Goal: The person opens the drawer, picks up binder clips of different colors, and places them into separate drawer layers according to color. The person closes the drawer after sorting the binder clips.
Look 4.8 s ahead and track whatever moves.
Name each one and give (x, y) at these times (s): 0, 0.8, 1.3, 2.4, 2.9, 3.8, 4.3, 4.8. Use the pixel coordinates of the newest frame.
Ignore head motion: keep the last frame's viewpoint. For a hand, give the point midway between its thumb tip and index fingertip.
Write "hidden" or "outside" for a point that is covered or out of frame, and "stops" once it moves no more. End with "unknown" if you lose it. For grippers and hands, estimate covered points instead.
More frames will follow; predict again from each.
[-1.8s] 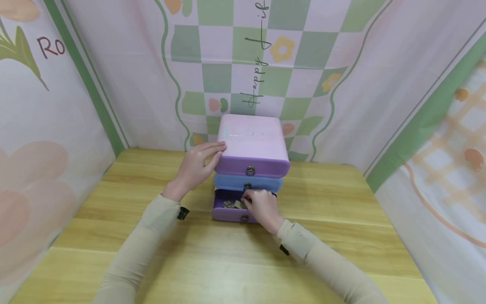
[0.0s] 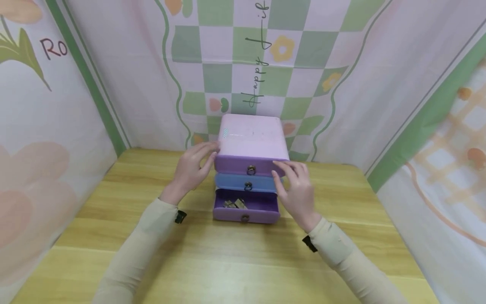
large yellow binder clip: hidden hidden hidden hidden hidden (194, 187) (207, 186) (223, 191)
left hand: (228, 150) (214, 159) (208, 171) (196, 182) (195, 183) (199, 178) (211, 176) (230, 182)
right hand: (284, 167) (290, 154) stops

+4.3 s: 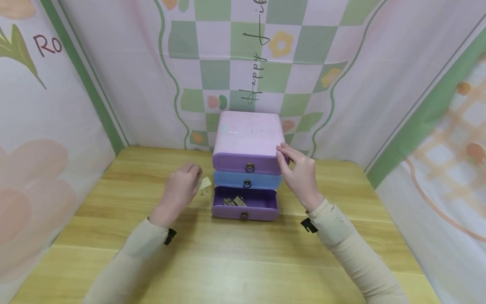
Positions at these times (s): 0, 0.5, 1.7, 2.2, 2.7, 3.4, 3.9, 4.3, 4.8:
large yellow binder clip: (205, 184) (222, 189) (253, 198) (255, 199) (257, 200) (256, 201) stops
left hand: (210, 174) (228, 180) (261, 188) (264, 186) (264, 188) (264, 189) (263, 191) (249, 187) (214, 171)

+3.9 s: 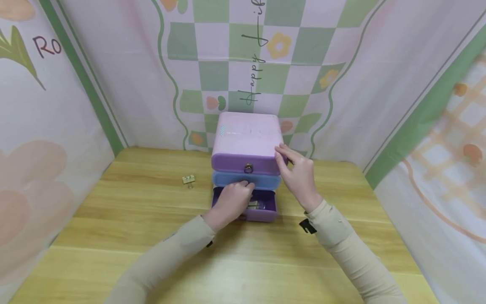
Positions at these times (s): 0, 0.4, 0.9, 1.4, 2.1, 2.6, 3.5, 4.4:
patterned yellow binder clip: (188, 179) (188, 179) (188, 179) (188, 179) (188, 179) (191, 178) (196, 181) (202, 177)
left hand: (261, 191) (247, 188) (212, 172) (203, 172) (200, 180) (197, 182) (201, 177) (207, 172)

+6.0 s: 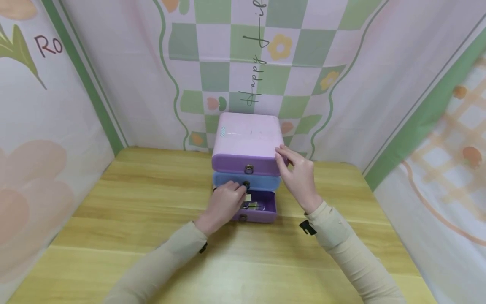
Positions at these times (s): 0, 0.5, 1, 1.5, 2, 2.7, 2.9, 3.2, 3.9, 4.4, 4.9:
left hand: (254, 193) (257, 194) (255, 197) (253, 199) (255, 214) (253, 224) (252, 222) (251, 220) (254, 221) (257, 217) (256, 210)

